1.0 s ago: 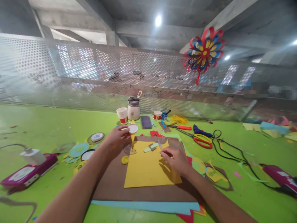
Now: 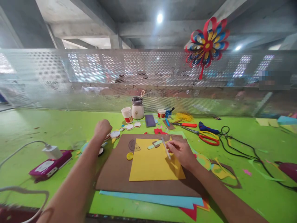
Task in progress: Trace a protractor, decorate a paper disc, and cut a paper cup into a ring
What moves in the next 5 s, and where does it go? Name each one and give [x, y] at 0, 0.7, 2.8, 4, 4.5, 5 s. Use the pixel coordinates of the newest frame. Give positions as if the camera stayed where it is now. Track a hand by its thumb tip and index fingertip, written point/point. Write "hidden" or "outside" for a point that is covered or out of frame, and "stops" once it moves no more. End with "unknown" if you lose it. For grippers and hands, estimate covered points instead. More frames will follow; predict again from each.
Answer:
stack of red and white paper cups: [127, 115] [127, 115] [127, 115] hidden [173, 131] [171, 138]
left hand: [116, 122]/[113, 119] [152, 139]/[148, 146] [109, 113]/[108, 113] unknown
right hand: [167, 144]/[165, 146] [180, 145]/[179, 148] [166, 150]/[164, 143] [173, 144]/[169, 143] [181, 137]/[185, 120] [173, 144]/[175, 127]

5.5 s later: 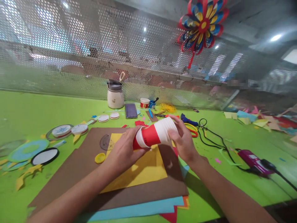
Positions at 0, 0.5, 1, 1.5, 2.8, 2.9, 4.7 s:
stack of red and white paper cups: [160, 132] [162, 114] [125, 112] [113, 117] [118, 111] stops
single red and white paper cup: [140, 139] [133, 133] [151, 161] [138, 152] [115, 127] [119, 129] [148, 174]
left hand: [146, 147]/[145, 129] [139, 140]/[127, 118] [155, 177]/[152, 143] [145, 164]/[132, 137] [117, 122]/[121, 117] [122, 125]/[124, 120] [149, 187]/[147, 161]
right hand: [168, 130]/[169, 117] [170, 107]/[170, 106] [125, 106]/[127, 101] [111, 110]/[113, 105] [164, 137]/[166, 141] [165, 138]/[167, 141] [144, 123]/[144, 121]

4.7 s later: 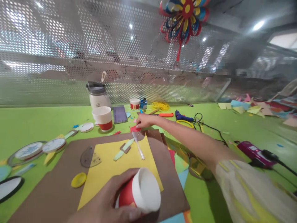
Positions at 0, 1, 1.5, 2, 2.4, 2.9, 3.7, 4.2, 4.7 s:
single red and white paper cup: [139, 193] [114, 156] [99, 157] [81, 160] hidden hidden hidden [126, 169] [135, 171]
light green paper strip with brown piece: [124, 149] [124, 149] [124, 149] [108, 143] [95, 139] [90, 135] [82, 130] stops
left hand: [140, 214]/[139, 174] [115, 156]/[111, 144] unknown
right hand: [135, 126]/[135, 124] [183, 142]/[183, 138] [134, 151]/[130, 149] [117, 140]/[117, 136] [84, 138]/[87, 134] [73, 129]/[76, 123] unknown

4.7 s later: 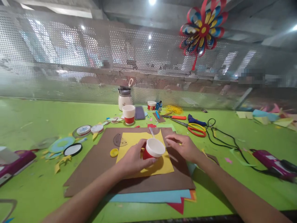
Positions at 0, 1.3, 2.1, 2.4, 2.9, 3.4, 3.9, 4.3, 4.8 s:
single red and white paper cup: [154, 151] [148, 156] stops
light green paper strip with brown piece: [114, 120] hidden [123, 116] [129, 129] [129, 133] [122, 137] [85, 128] [93, 130] [99, 133]
white paper cup-bottom disc: [114, 121] hidden hidden hidden [130, 136] [127, 136] [88, 127] [92, 129] [98, 131]
white paper cup-bottom disc: [120, 118] [120, 118] [120, 118] [120, 118] [120, 118] [120, 118] [115, 117] [112, 116] [106, 115]
left hand: [156, 159]/[152, 145] [121, 120]/[120, 117] [128, 122]/[128, 102] [135, 133]/[135, 111] [139, 138]/[135, 116] [128, 133]/[128, 134] [89, 128]/[89, 124] [93, 129]/[91, 124] [99, 131]/[97, 124]
right hand: [167, 142]/[164, 140] [165, 145]/[164, 133] [155, 130]/[155, 131] [129, 129]/[136, 130] [131, 131]/[132, 130] [126, 132]/[126, 131] [110, 123]/[110, 119] [105, 124]/[106, 121] [107, 108]/[104, 109]

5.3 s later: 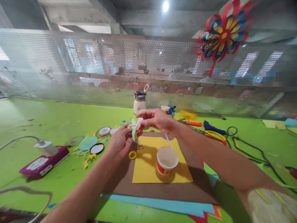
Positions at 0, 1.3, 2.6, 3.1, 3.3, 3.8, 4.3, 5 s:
light green paper strip with brown piece: [134, 129] [139, 140] [139, 142] [137, 141] [138, 141] [135, 141] hidden hidden
white paper cup-bottom disc: [133, 128] [139, 135] [142, 137] [140, 135] [140, 135] [140, 135] [140, 138] [143, 144]
white paper cup-bottom disc: [139, 123] [139, 131] [142, 134] [140, 131] [141, 131] [140, 132] [140, 134] [143, 139]
left hand: [136, 128]/[134, 119] [136, 126]/[141, 124] [141, 132]/[145, 130] [139, 131]/[144, 129] [139, 131]/[145, 129] [139, 133]/[144, 132] [145, 135]/[145, 134] [145, 139]/[148, 138]
right hand: [140, 123]/[137, 117] [137, 124]/[138, 125] [140, 130]/[140, 129] [140, 125]/[140, 127] [144, 134]/[141, 127] [141, 136]/[141, 131] [144, 138]/[143, 134] [149, 139]/[148, 141]

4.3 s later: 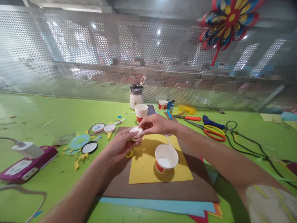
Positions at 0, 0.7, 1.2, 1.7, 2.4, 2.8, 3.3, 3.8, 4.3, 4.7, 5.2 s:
single red and white paper cup: [166, 159] [166, 159] [166, 159] [166, 159] [166, 159] [166, 159] [166, 159] [166, 159] [166, 159] [166, 159] [165, 153]
white paper cup-bottom disc: [136, 136] [139, 142] [139, 148] [140, 149] [138, 151] [133, 137] [112, 109] [114, 117] stops
white paper cup-bottom disc: [135, 132] [139, 138] [139, 142] [140, 144] [137, 145] [133, 133] [112, 107] [114, 115] stops
left hand: [141, 133]/[142, 132] [141, 138]/[145, 136] [140, 144]/[146, 141] [141, 146]/[148, 143] [138, 147]/[143, 146] [136, 135]/[139, 130] [117, 102]/[114, 102] [116, 96]/[115, 95] [146, 131]/[145, 121] [164, 169]/[172, 137] [172, 158]/[168, 132]
right hand: [140, 137]/[140, 131] [146, 137]/[145, 140] [148, 142]/[146, 145] [149, 147]/[149, 149] [147, 143]/[149, 148] [154, 132]/[146, 131] [176, 137]/[172, 138] [194, 145]/[191, 146] [194, 141]/[190, 140] [190, 148]/[184, 143] [185, 151]/[180, 146]

